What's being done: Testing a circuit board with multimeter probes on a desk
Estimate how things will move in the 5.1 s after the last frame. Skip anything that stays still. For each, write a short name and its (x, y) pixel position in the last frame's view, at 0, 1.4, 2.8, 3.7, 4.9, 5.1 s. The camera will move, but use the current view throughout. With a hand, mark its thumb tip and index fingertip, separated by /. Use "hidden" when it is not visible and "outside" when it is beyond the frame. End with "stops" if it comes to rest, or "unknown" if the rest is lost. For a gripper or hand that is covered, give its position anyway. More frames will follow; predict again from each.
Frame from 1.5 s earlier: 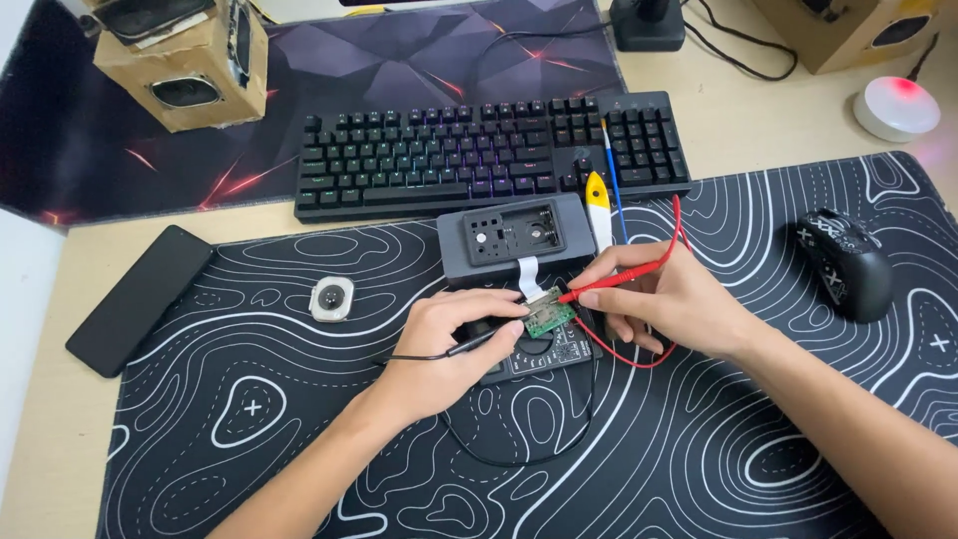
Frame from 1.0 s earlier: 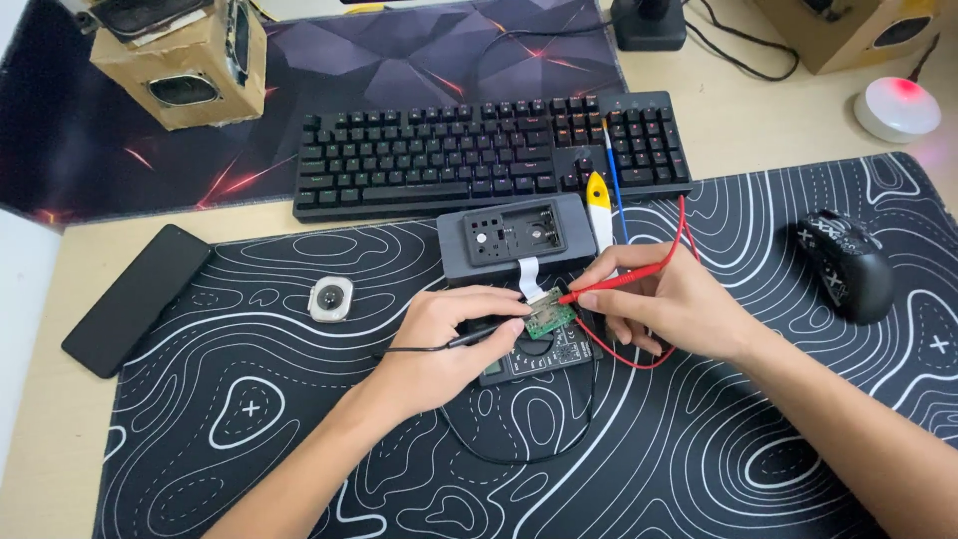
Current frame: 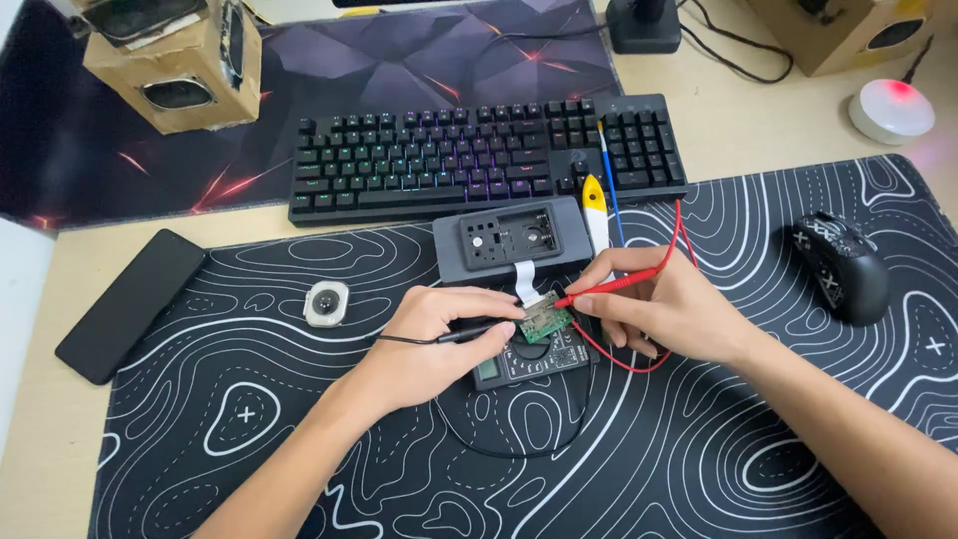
left hand: (499, 327)/(524, 317) (508, 330)/(519, 324) (506, 330)/(521, 321) (513, 331)/(524, 324) (518, 333)/(525, 332) (521, 332)/(526, 326)

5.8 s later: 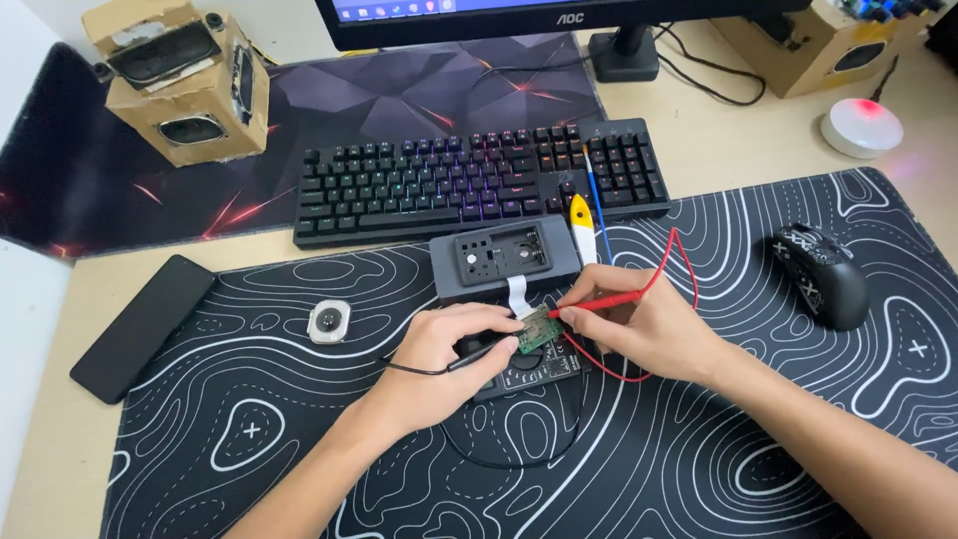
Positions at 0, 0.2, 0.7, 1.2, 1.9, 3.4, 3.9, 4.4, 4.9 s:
black multimeter probe: (474, 353) (473, 353) (483, 375) stops
left hand: (509, 341)/(521, 334) (509, 343)/(520, 332) (515, 362)/(525, 336) stops
right hand: (571, 317)/(562, 312) (572, 318)/(563, 311) (564, 316)/(563, 318) (564, 317)/(564, 320) (563, 321)/(554, 316) (560, 325)/(548, 324) stops

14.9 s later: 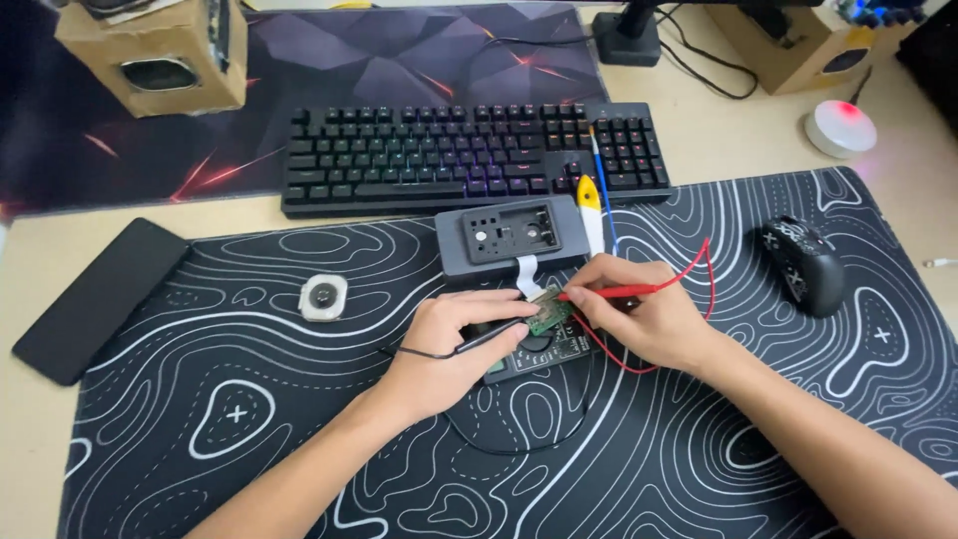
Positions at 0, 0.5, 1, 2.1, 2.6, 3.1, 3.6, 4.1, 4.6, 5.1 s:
black multimeter probe: (484, 337) (482, 335) (479, 340) (476, 342) (481, 350) (490, 353) (500, 359) stops
left hand: (520, 328)/(534, 306) (516, 330)/(534, 311) (522, 327)/(540, 303) (514, 334)/(524, 316) (520, 342)/(535, 328) (530, 340)/(541, 319) (532, 341)/(542, 321) (529, 345)/(553, 327) (537, 340)/(546, 311) (532, 341)/(538, 327)

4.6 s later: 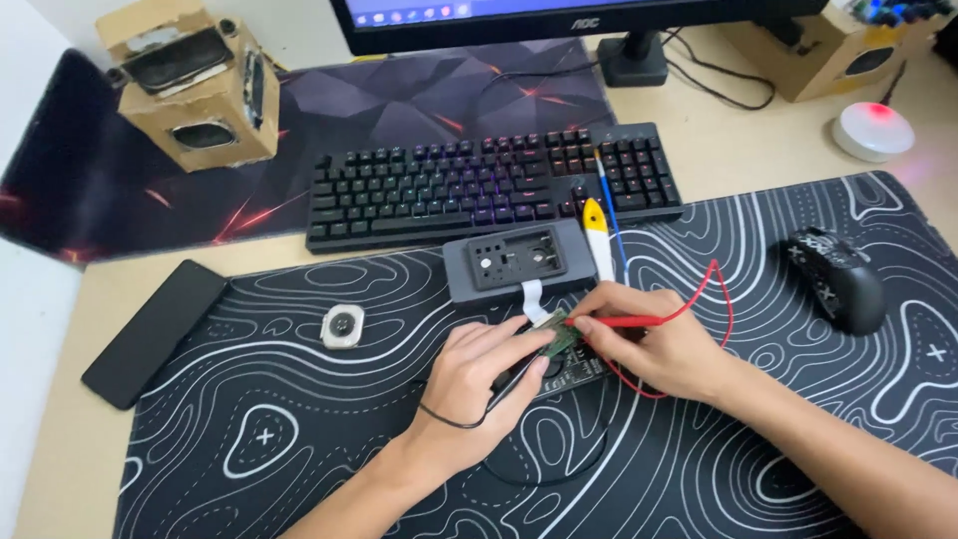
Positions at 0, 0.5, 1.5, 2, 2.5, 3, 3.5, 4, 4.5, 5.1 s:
left hand: (542, 364)/(551, 336) (538, 366)/(544, 352) (538, 366)/(540, 356) (540, 364)/(544, 354) (539, 366)/(541, 355) (537, 365)/(540, 358) (538, 364)/(543, 352) (538, 367)/(542, 351) (534, 363)/(541, 341) (544, 363)/(548, 346)

